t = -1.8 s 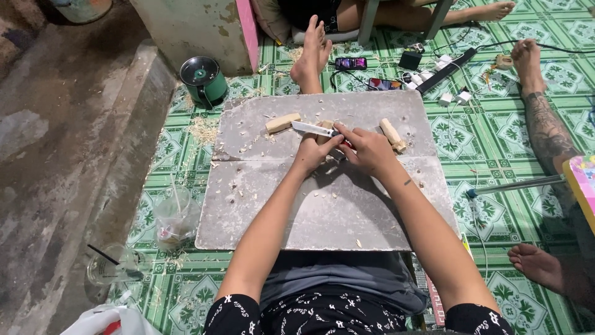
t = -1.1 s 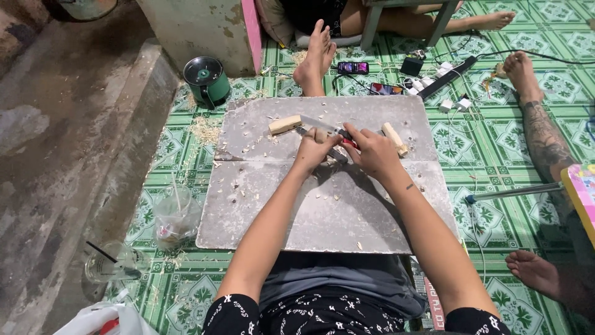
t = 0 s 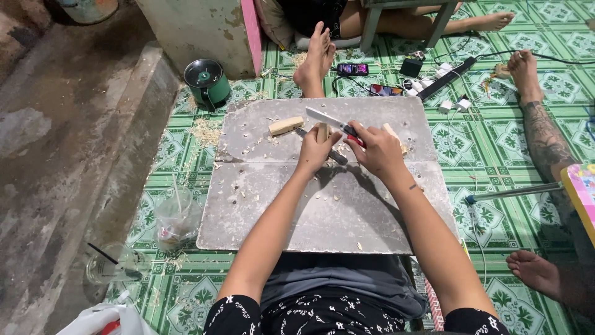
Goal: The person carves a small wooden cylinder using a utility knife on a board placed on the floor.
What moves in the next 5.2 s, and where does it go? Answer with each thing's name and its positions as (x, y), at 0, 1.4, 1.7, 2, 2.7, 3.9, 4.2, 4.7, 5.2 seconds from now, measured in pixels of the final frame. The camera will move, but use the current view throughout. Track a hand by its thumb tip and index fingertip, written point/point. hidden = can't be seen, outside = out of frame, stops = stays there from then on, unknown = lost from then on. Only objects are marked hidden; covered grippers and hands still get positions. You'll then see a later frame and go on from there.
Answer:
red and black utility knife: (341, 126) (335, 136) stops
left hand: (341, 133)/(330, 136) (346, 140)/(339, 127) (348, 139)/(338, 131) (343, 139)/(332, 146) (336, 141)/(330, 134) (341, 143)/(333, 139) (347, 141)/(330, 151) (341, 142)/(329, 151) (345, 138)/(335, 145)

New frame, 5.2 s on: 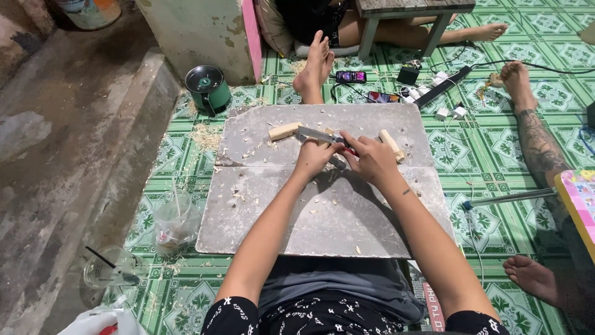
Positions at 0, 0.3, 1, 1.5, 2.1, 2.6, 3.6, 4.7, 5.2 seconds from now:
left hand: (344, 142)/(334, 149) (342, 139)/(322, 146) (347, 146)/(337, 141) (344, 142)/(334, 145) (343, 146)/(327, 137) (345, 142)/(330, 150) (342, 143)/(333, 139) (344, 141)/(336, 142) (339, 138)/(326, 146)

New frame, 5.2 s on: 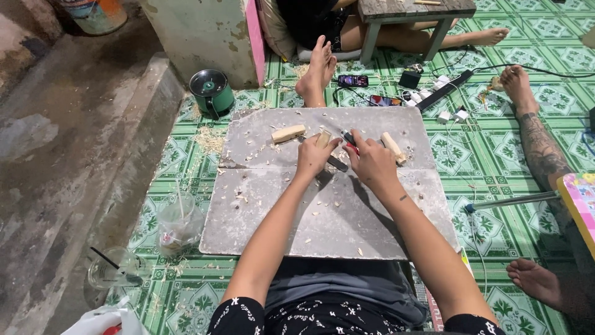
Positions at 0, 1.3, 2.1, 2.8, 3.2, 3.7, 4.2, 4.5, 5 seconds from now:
red and black utility knife: (343, 134) (343, 130) (337, 142) (337, 138) (340, 137) (335, 144) (337, 140) (336, 143) (341, 134)
right hand: (348, 149)/(351, 131) (347, 145)/(351, 128) (342, 156)/(340, 138) (343, 155)/(345, 137) (345, 151)/(345, 134) (343, 158)/(339, 139) (343, 154)/(342, 137) (344, 157)/(341, 139) (346, 150)/(348, 132)

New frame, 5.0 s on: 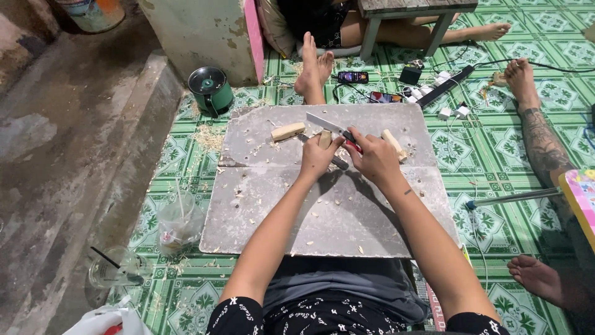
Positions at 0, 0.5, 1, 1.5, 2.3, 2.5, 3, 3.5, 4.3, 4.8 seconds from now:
left hand: (344, 138)/(331, 150) (346, 134)/(337, 145) (339, 136)/(330, 147) (334, 148)/(328, 147) (340, 136)/(327, 144) (339, 141)/(327, 145) (345, 143)/(334, 149) (341, 138)/(328, 146) (344, 141)/(330, 151) (345, 146)/(330, 143)

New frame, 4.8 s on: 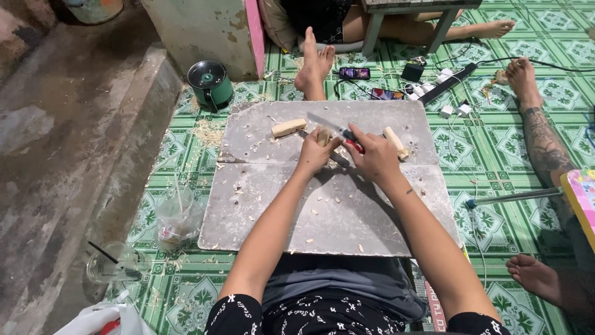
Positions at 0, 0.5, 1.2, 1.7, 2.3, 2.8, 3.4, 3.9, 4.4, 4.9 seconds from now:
red and black utility knife: (341, 130) (337, 135) (338, 140) (338, 136) (337, 139) (338, 140) (338, 136) (349, 126) (354, 125) (348, 130)
small wooden cylinder: (324, 137) (326, 137) (327, 139) (324, 139) (322, 138) (328, 138) (326, 139) (326, 136) (340, 140) (327, 129)
left hand: (346, 142)/(331, 139) (344, 141)/(327, 152) (352, 139)/(338, 149) (344, 141)/(329, 151) (340, 142)/(328, 150) (348, 141)/(338, 151) (343, 139)/(329, 149) (339, 144)/(327, 129) (338, 150)/(344, 132) (332, 133)/(324, 123)

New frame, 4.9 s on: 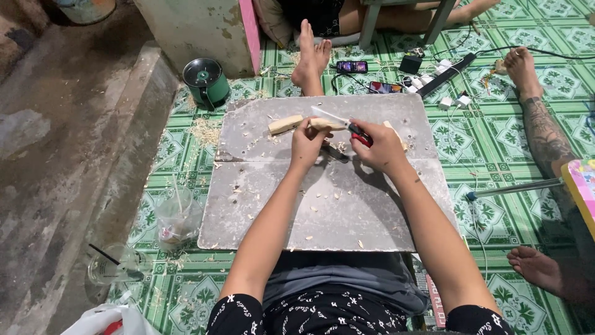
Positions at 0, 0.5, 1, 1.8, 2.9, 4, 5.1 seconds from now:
red and black utility knife: (347, 124) (350, 122) (360, 112) (336, 134) (336, 135) (338, 133) (337, 130)
small wooden cylinder: (325, 124) (306, 113) (315, 119) (325, 132) stops
left hand: (331, 128)/(322, 118) (315, 118)/(301, 112) (312, 120)/(306, 110) (335, 140)/(336, 125) (347, 137)/(336, 140) (340, 134)/(329, 139) (343, 134)/(329, 142)
right hand: (350, 138)/(350, 122) (354, 139)/(355, 120) (361, 129)/(363, 108) (341, 147)/(339, 128) (343, 148)/(341, 129) (344, 145)/(344, 129) (344, 143)/(346, 126)

